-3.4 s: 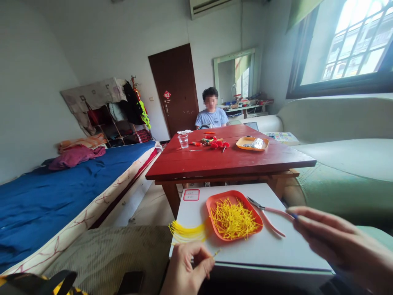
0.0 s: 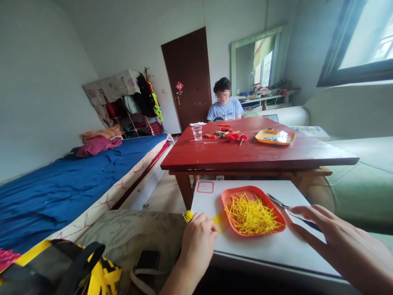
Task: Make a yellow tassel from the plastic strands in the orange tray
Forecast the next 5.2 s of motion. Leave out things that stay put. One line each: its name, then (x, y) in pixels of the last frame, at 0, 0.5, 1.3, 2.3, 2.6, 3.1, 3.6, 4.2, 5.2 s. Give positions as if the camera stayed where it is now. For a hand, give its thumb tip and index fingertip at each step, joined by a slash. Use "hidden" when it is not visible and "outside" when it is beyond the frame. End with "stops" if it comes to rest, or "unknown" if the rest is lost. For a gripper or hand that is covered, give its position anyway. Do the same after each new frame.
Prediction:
blue craft knife: (308, 223) (299, 229) (303, 234) (262, 166) (247, 154) (251, 151) stops
bundle of long yellow strands: (209, 221) (209, 221) (209, 221) (204, 227) (201, 229) (196, 236) (194, 253) (201, 244) (203, 226)
left hand: (214, 233)/(219, 238) (181, 208)/(184, 202) (220, 247)/(214, 223) (209, 235)/(217, 238) (211, 236)/(216, 238) (225, 258)/(220, 230) (215, 257)/(220, 243) (215, 235)/(214, 240) (220, 222)/(215, 233)
right hand: (291, 221)/(289, 215) (287, 224)/(281, 217) (292, 233)/(286, 221) (257, 167)/(256, 169) (242, 155)/(241, 151) (223, 257)/(218, 233) (238, 265)/(224, 260) (224, 234)/(230, 248) (224, 251)/(226, 254)

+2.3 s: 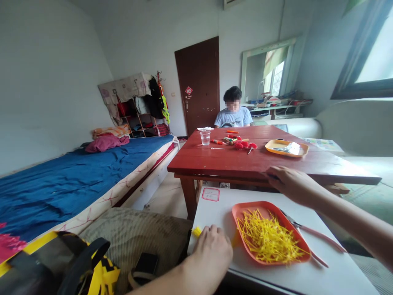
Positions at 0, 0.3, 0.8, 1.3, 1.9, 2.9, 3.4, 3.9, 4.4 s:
blue craft knife: (274, 177) (258, 163) (262, 159) stops
bundle of long yellow strands: (214, 235) (210, 235) (204, 245) (200, 263) (207, 255) (208, 237) (200, 225) (193, 213) (191, 200)
left hand: (214, 244)/(221, 247) (216, 244)/(221, 247) (230, 270)/(225, 240) (219, 267)/(225, 253) (221, 244)/(219, 249) (226, 230)/(220, 241) (220, 216)/(220, 230) (213, 206)/(212, 220) (203, 192)/(205, 202)
right hand: (269, 177)/(267, 179) (252, 163)/(251, 159) (228, 268)/(224, 242) (245, 280)/(229, 272) (231, 244)/(236, 260) (231, 263)/(232, 266) (226, 289)/outside (213, 294)/outside (227, 237)/(218, 242)

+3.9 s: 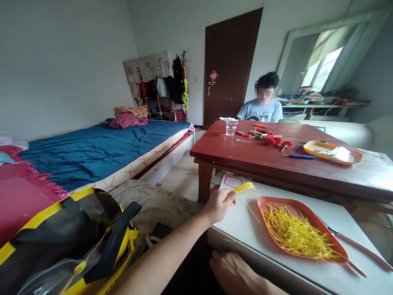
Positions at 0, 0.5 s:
bundle of long yellow strands: (236, 190) (228, 180)
left hand: (237, 191)/(234, 205) (228, 177)/(230, 186)
right hand: (224, 268)/(218, 272) (251, 223)/(240, 225)

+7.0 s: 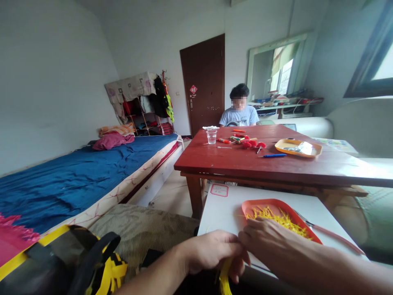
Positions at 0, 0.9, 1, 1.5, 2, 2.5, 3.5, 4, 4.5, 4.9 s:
bundle of long yellow strands: (225, 272) (199, 179) (198, 180) (208, 185) (216, 204) (221, 206) (213, 203) (201, 209) (206, 216) (211, 216)
thin white tie: (224, 147) (214, 136) (209, 136) (213, 181) (235, 177) (252, 188) (220, 199) (213, 219) (220, 212) hidden
left hand: (252, 242)/(246, 261) (202, 166)/(202, 175) (201, 167)/(201, 176) (203, 183)/(210, 192) (210, 191)/(217, 199) (219, 199)/(234, 204) (210, 199)/(215, 218) (219, 206)/(209, 220) (217, 210)/(214, 214) (218, 217)/(222, 218)
right hand: (257, 257)/(256, 262) (215, 143)/(216, 145) (215, 147)/(217, 154) (221, 188)/(220, 199) (216, 194)/(213, 196) (219, 200)/(216, 213) (224, 203)/(224, 223) (219, 219)/(223, 231) (224, 214)/(226, 228) (225, 216)/(228, 228)

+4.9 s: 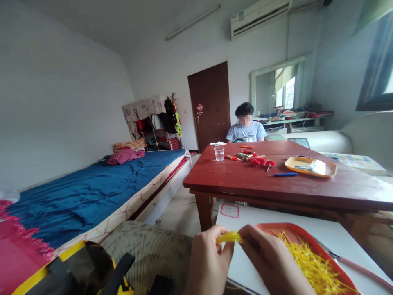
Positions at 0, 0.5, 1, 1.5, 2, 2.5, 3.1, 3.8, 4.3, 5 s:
bundle of long yellow strands: (225, 238) (224, 244) (227, 247) (225, 252) (227, 269) (230, 269) (228, 269) (230, 268) (231, 258) (231, 257)
thin white tie: hidden hidden hidden hidden (237, 250) (241, 259) (231, 257) (237, 256) (240, 253) (244, 249)
left hand: (232, 240)/(236, 241) (234, 245)/(235, 254) (238, 252)/(237, 260) (239, 251)/(233, 258) (239, 250)/(231, 260) (240, 255)/(233, 261) (239, 251)/(232, 255) (239, 257)/(236, 264) (240, 259)/(240, 260) (229, 241)/(234, 261)
right hand: (239, 239)/(243, 253) (240, 241)/(248, 257) (245, 249)/(253, 259) (244, 248)/(252, 264) (244, 259)/(242, 266) (251, 258)/(247, 271) (248, 254)/(248, 272) (244, 253)/(245, 270) (244, 258)/(257, 289) (247, 260)/(260, 294)

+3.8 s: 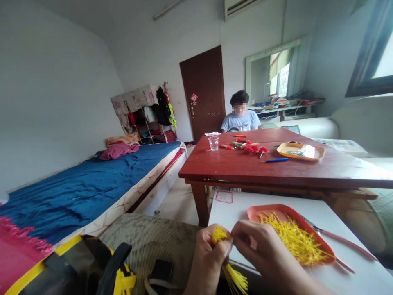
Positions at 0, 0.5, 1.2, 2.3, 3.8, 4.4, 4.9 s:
bundle of long yellow strands: (222, 250) (224, 240) (224, 240) (226, 230) (229, 232) (225, 233) (221, 241)
thin white tie: (230, 238) (232, 235) (236, 231) (235, 231) (232, 240) (228, 244) hidden
left hand: (231, 239)/(228, 245) (232, 241)/(232, 241) (222, 225)/(227, 242) (222, 232)/(228, 246) (225, 229)/(229, 250) (219, 229)/(227, 241) (234, 237)/(234, 243)
right hand: (236, 235)/(237, 250) (236, 240)/(248, 265) (239, 241)/(250, 270) (239, 238)/(241, 257) (235, 247)/(249, 272) (231, 257)/(247, 275) unknown

